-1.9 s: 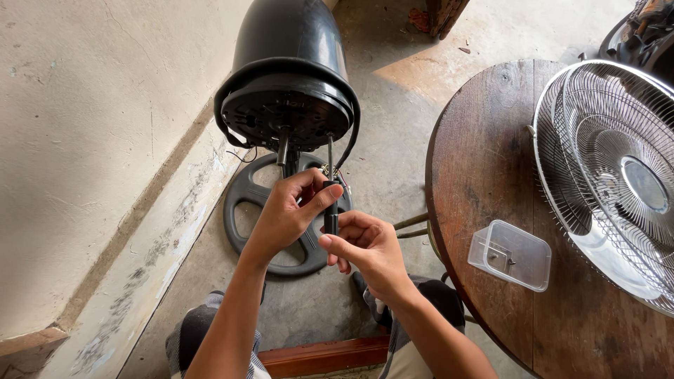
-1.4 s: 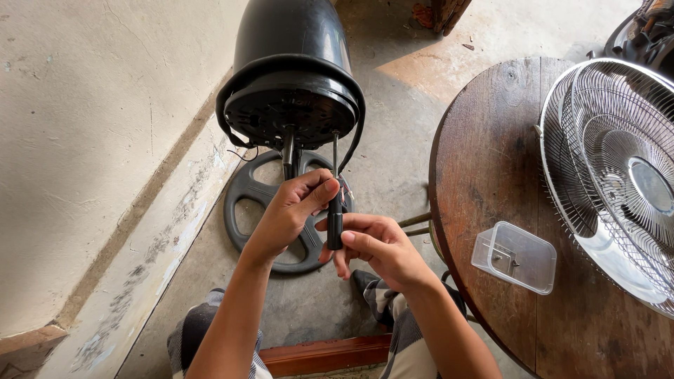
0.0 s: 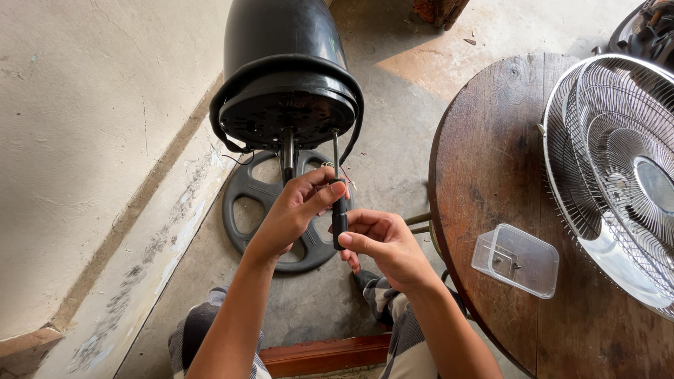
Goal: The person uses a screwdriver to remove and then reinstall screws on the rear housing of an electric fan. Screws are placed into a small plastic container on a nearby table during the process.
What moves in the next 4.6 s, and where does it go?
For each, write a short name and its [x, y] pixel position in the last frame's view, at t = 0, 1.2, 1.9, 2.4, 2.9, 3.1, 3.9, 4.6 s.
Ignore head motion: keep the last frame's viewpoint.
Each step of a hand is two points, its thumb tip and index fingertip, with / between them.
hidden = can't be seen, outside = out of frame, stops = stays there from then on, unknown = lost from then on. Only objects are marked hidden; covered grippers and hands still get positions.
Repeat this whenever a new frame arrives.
right hand: [343, 236]/[337, 232] [352, 232]/[339, 233] [351, 233]/[345, 234] [353, 232]/[340, 230] [350, 236]/[345, 236] [350, 237]/[346, 235] [353, 235]/[343, 238] [356, 238]/[336, 237]

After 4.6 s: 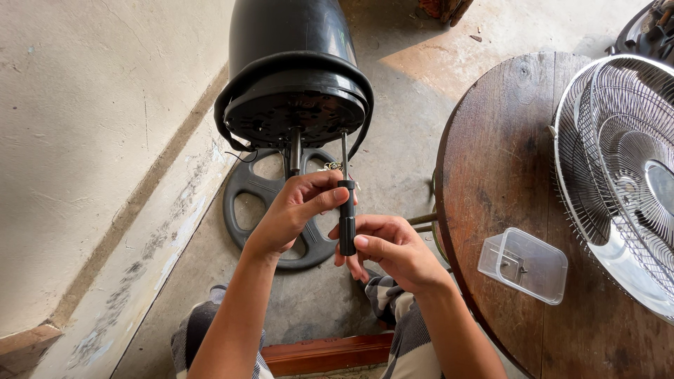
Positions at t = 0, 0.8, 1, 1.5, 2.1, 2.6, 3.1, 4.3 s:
left hand: [343, 193]/[345, 206] [348, 204]/[344, 205] [347, 205]/[344, 206] [344, 202]/[350, 203] [348, 197]/[346, 201] [344, 195]/[353, 192] [346, 194]/[355, 197] [337, 181]/[353, 167]
right hand: [360, 239]/[338, 238] [357, 241]/[349, 240] [357, 241]/[350, 240] [359, 239]/[341, 237] [359, 240]/[349, 237] [361, 234]/[352, 234] [356, 240]/[341, 235] [358, 237]/[348, 238]

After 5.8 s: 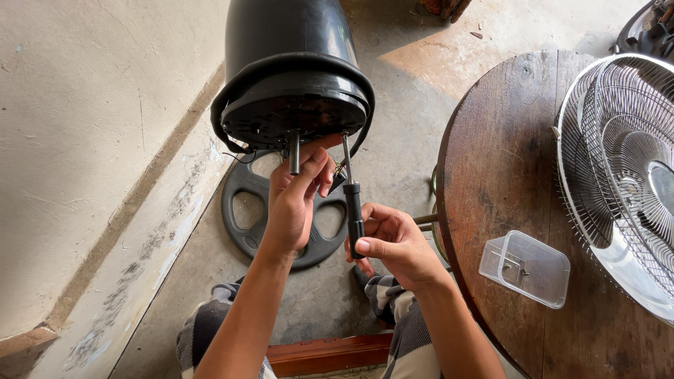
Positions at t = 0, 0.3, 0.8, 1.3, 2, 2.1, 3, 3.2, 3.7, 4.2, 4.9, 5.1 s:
left hand: [321, 151]/[339, 153] [324, 154]/[340, 148] [324, 153]/[337, 149] [318, 154]/[336, 145] [318, 153]/[335, 152] [318, 156]/[337, 146] [322, 156]/[342, 149] [321, 156]/[339, 144] [323, 157]/[338, 140] stops
right hand: [357, 242]/[357, 233] [356, 243]/[349, 233] [356, 242]/[351, 237] [356, 235]/[339, 228] [356, 238]/[342, 230] [357, 238]/[342, 230] [356, 241]/[351, 233] [357, 240]/[344, 228] stops

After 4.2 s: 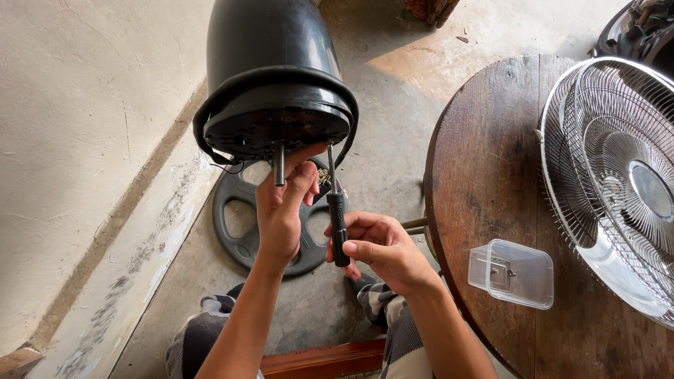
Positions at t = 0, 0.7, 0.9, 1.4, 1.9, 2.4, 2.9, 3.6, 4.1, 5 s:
left hand: [306, 167]/[321, 149] [307, 168]/[322, 148] [307, 169]/[322, 148] [307, 169]/[322, 150] [305, 171]/[320, 150] [306, 171]/[320, 152] [306, 171]/[322, 152] [312, 158]/[331, 153] [325, 146]/[337, 152] [322, 147]/[335, 155]

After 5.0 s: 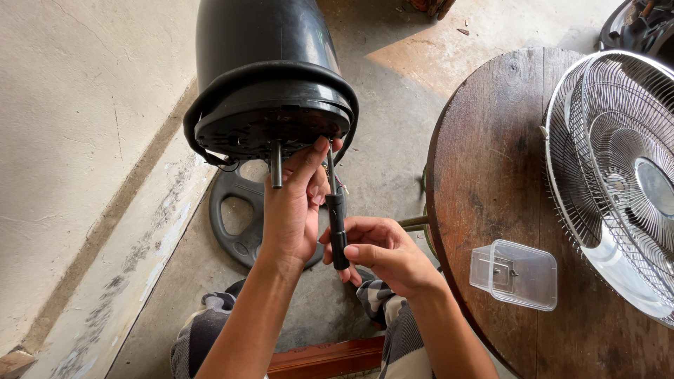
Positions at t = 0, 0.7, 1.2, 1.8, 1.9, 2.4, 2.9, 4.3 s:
left hand: [322, 145]/[334, 153] [322, 146]/[331, 151] [325, 143]/[338, 156] [323, 141]/[337, 156] [323, 144]/[336, 154] [337, 170]/[336, 188] [333, 197]/[340, 190] [329, 198]/[340, 188]

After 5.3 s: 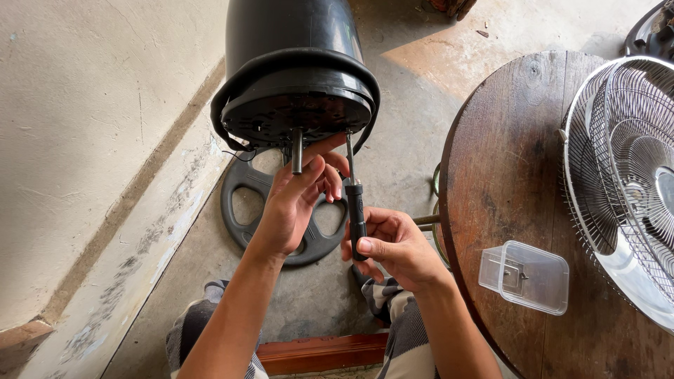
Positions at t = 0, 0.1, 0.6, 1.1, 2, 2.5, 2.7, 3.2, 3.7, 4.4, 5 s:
left hand: [317, 158]/[345, 160] [316, 156]/[345, 147] [343, 138]/[349, 141] [344, 136]/[356, 142] [351, 138]/[359, 143] [350, 136]/[360, 141] [349, 136]/[360, 144] [347, 136]/[360, 143] [347, 139]/[358, 144] stops
right hand: [362, 242]/[352, 234] [361, 241]/[351, 230] [362, 242]/[342, 224] [364, 241]/[353, 226] stops

